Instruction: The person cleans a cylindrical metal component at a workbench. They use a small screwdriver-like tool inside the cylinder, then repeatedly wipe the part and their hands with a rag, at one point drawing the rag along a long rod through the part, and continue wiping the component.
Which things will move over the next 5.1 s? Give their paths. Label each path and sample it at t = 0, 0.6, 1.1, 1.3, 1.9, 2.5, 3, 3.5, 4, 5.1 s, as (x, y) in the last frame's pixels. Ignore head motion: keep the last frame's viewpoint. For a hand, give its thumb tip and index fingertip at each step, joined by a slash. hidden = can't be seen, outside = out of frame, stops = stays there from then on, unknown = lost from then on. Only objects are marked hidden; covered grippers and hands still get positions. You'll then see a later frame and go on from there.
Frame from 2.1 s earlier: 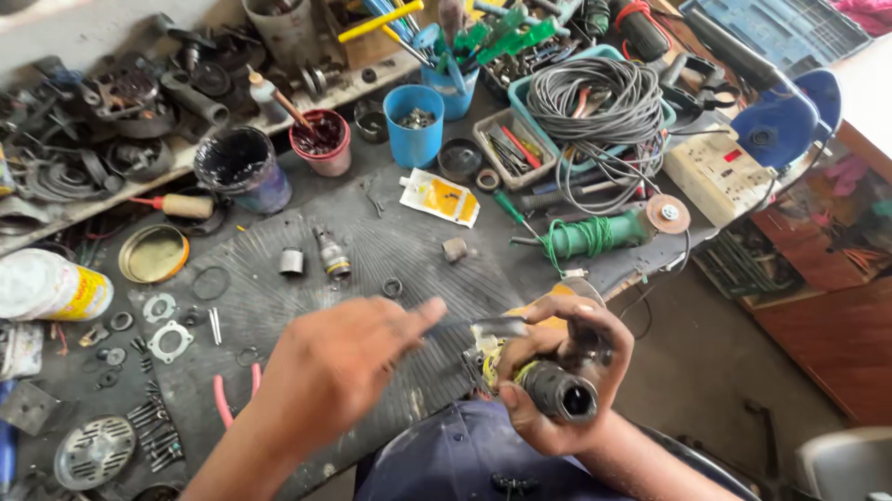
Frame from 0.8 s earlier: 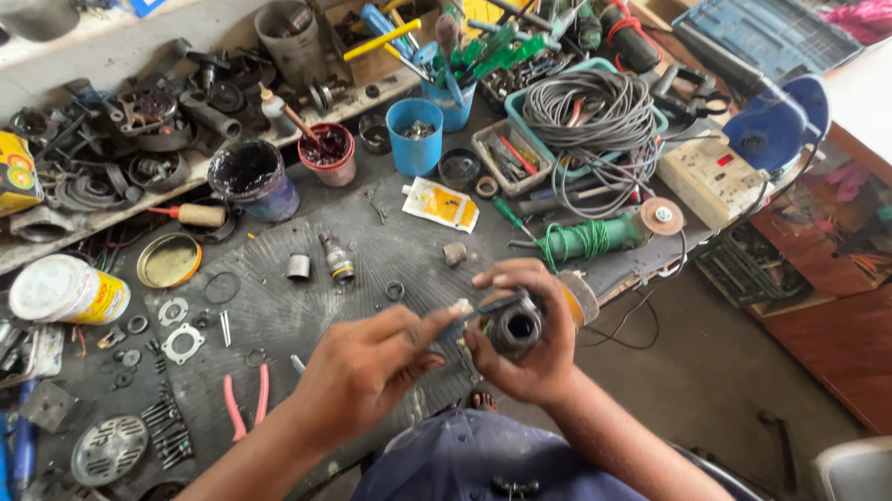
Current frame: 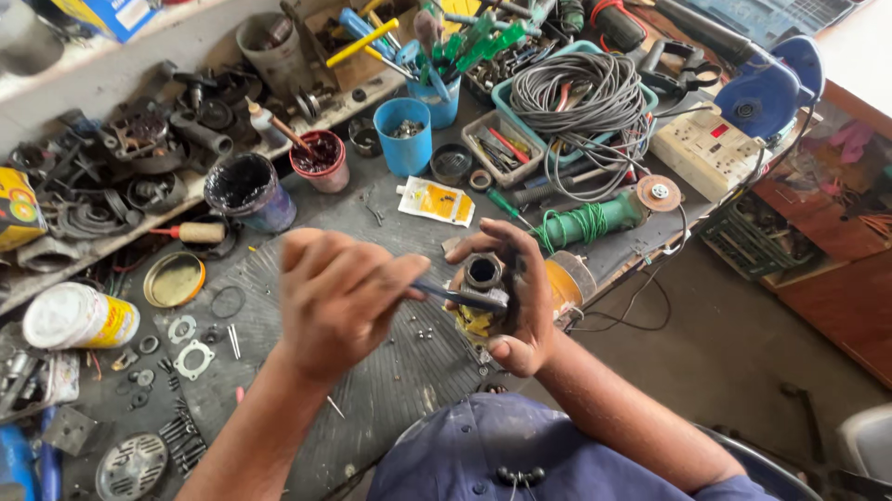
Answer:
blue-handled cleaning brush: (449, 294) (450, 251) (446, 238) (449, 228) (437, 267) (437, 239) (432, 288) (489, 273) (606, 224) (580, 196)
orange rotary hammer with yellow-taped cylindrical barrel: (479, 303) (486, 289) (485, 288) (481, 284) (474, 290) (476, 283) (486, 281) (519, 268) (555, 223) (543, 198)
left hand: (428, 283)/(425, 259) (434, 248)/(422, 231) (425, 231)/(417, 223) (430, 226)/(416, 224) (397, 240)/(385, 234) (419, 233)/(410, 225) (419, 262)/(408, 255) (477, 273)/(465, 261) (587, 246)/(567, 242) (562, 242)/(547, 223)
right hand: (497, 350)/(493, 218) (499, 323)/(490, 213) (492, 295)/(465, 254) (483, 291)/(456, 250) (424, 289)/(451, 286) (427, 280)/(446, 284) (450, 312)/(463, 293) (497, 297)/(489, 256) (536, 246)/(536, 206) (518, 214)/(529, 191)

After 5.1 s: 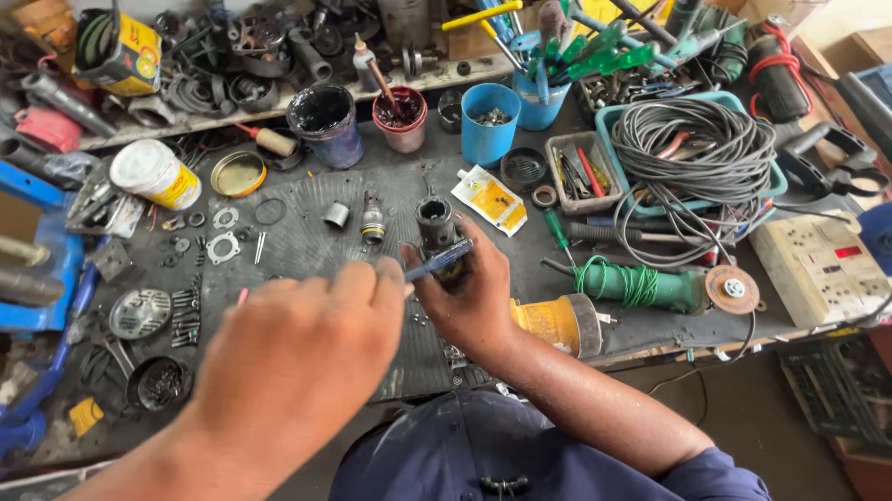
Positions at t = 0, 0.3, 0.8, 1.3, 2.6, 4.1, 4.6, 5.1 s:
blue-handled cleaning brush: (429, 266) (391, 292) (423, 436) (409, 441) hidden (241, 296) (226, 318) (226, 318)
orange rotary hammer with yellow-taped cylindrical barrel: (443, 250) (396, 266) (332, 324) (265, 341) (302, 363) hidden hidden (272, 339)
dark grey rag: (103, 370) (103, 370) (103, 370) (103, 370) (103, 370) (103, 370) (55, 372) hidden
left hand: (374, 307)/(372, 278) (296, 282)/(300, 252) (226, 387)/(294, 375) (127, 395)/(169, 379) (142, 207)/(154, 197) (97, 329)/(100, 320) outside unknown
right hand: (407, 255)/(430, 236) (367, 282)/(386, 217) (298, 392)/(342, 320) (254, 360)/(305, 294) (316, 373)/(339, 363) unknown

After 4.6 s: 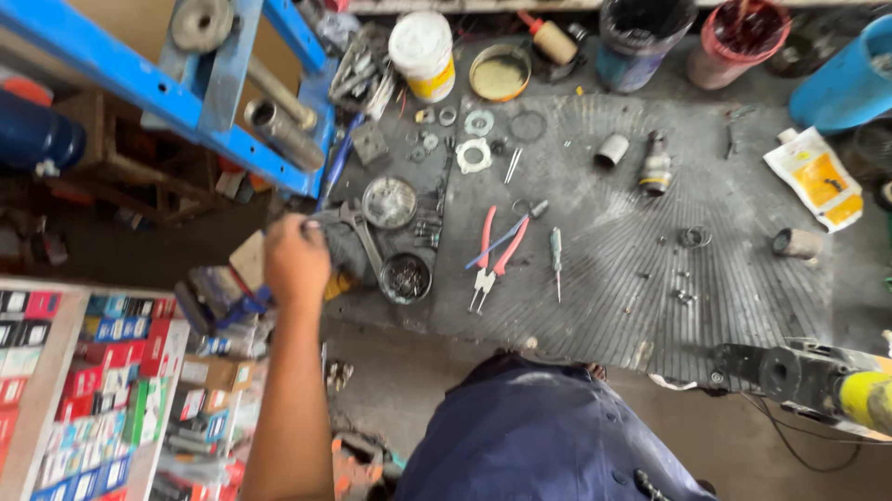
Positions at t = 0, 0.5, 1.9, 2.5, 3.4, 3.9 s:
dark grey rag: (343, 250) hidden outside outside outside outside

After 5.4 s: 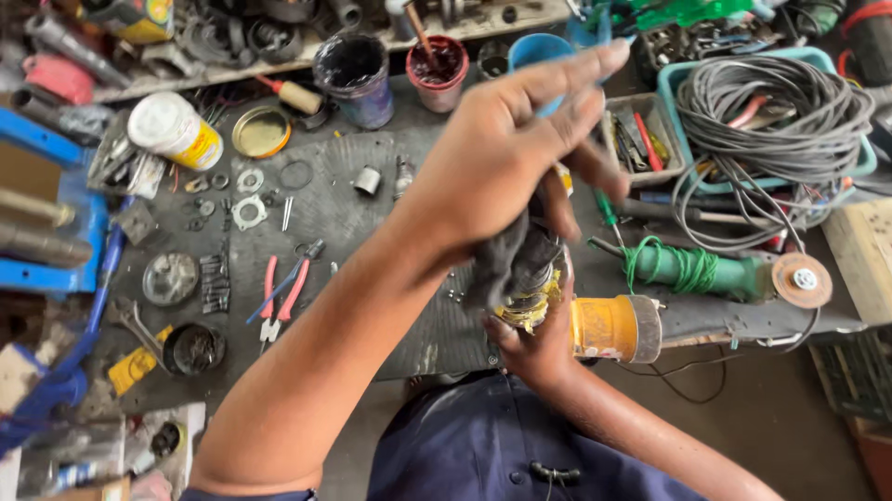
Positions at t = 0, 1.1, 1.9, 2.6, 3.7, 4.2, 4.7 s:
orange rotary hammer with yellow-taped cylindrical barrel: (530, 306) hidden (446, 264) (462, 253) (466, 275) stops
dark grey rag: (509, 250) (222, 265) (377, 202) (347, 221) (364, 332) (248, 352) (282, 426)
left hand: (582, 102)/(607, 55) (256, 269)/(251, 244) (404, 219)/(398, 184) (361, 221)/(352, 195) (352, 357)/(363, 342) (252, 375)/(245, 354) (288, 415)/(286, 387)
right hand: (488, 312)/(549, 252) (441, 329)/(480, 293) (386, 238)/(435, 223) (424, 250)/(442, 235) (378, 318)/(371, 280) (390, 283)/(318, 296) (333, 359)/(277, 400)

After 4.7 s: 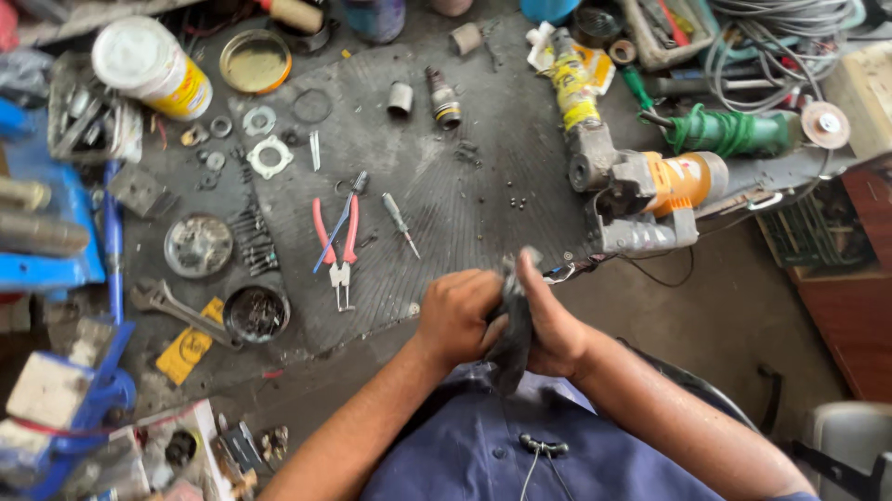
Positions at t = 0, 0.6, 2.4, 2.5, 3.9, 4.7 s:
dark grey rag: (510, 331) (523, 292) hidden hidden (581, 135) (581, 135)
pink rag: hidden hidden hidden outside (490, 360) (395, 420)
left hand: (517, 317)/(494, 296) (555, 286)/(552, 273) (876, 209)/(865, 191) (859, 210)/(849, 191) (568, 390)/(509, 347) (396, 435)/(385, 405)
right hand: (531, 257)/(474, 316) (746, 320)/(617, 321) unknown

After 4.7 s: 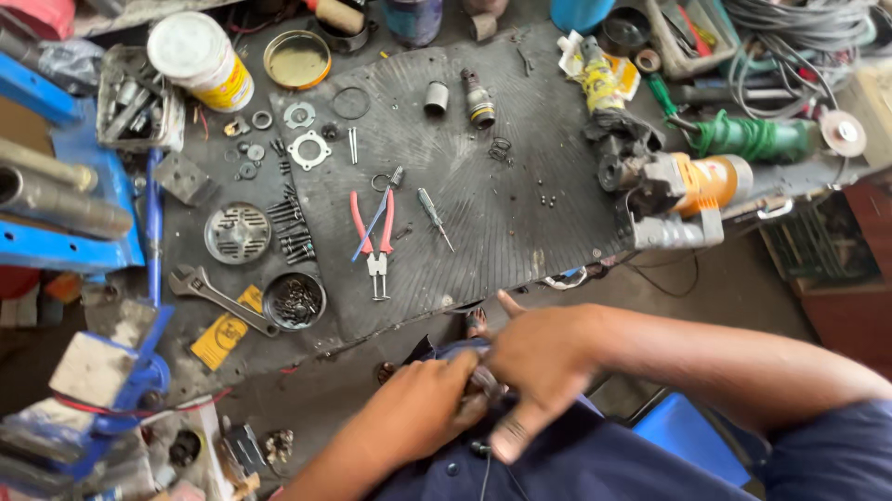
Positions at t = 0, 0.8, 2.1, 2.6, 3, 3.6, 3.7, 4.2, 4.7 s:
pink rag: (481, 383) (522, 288) (443, 252) (459, 252) (436, 270) (497, 221) (497, 221) (497, 221) (483, 242)
small metal coil spring: (499, 147) (499, 147) (499, 147) (516, 146) (534, 181) (524, 243) (522, 248) (517, 270) (530, 236)
left hand: (481, 398)/(466, 370) (499, 347)/(499, 301) (447, 241)/(454, 246) (428, 249)/(422, 252) (360, 296)/(373, 273) (540, 253)/(526, 241) (537, 253)/(524, 247) (517, 269)/(514, 273) (459, 284)/(435, 256)
right hand: (522, 442)/(503, 390) (554, 249)/(519, 237) (524, 127)/(523, 120) (514, 142)/(514, 128) (555, 176)/(548, 153) (550, 244)/(552, 221) (548, 248)/(537, 212) (545, 267)/(533, 238) (543, 243)/(533, 213)

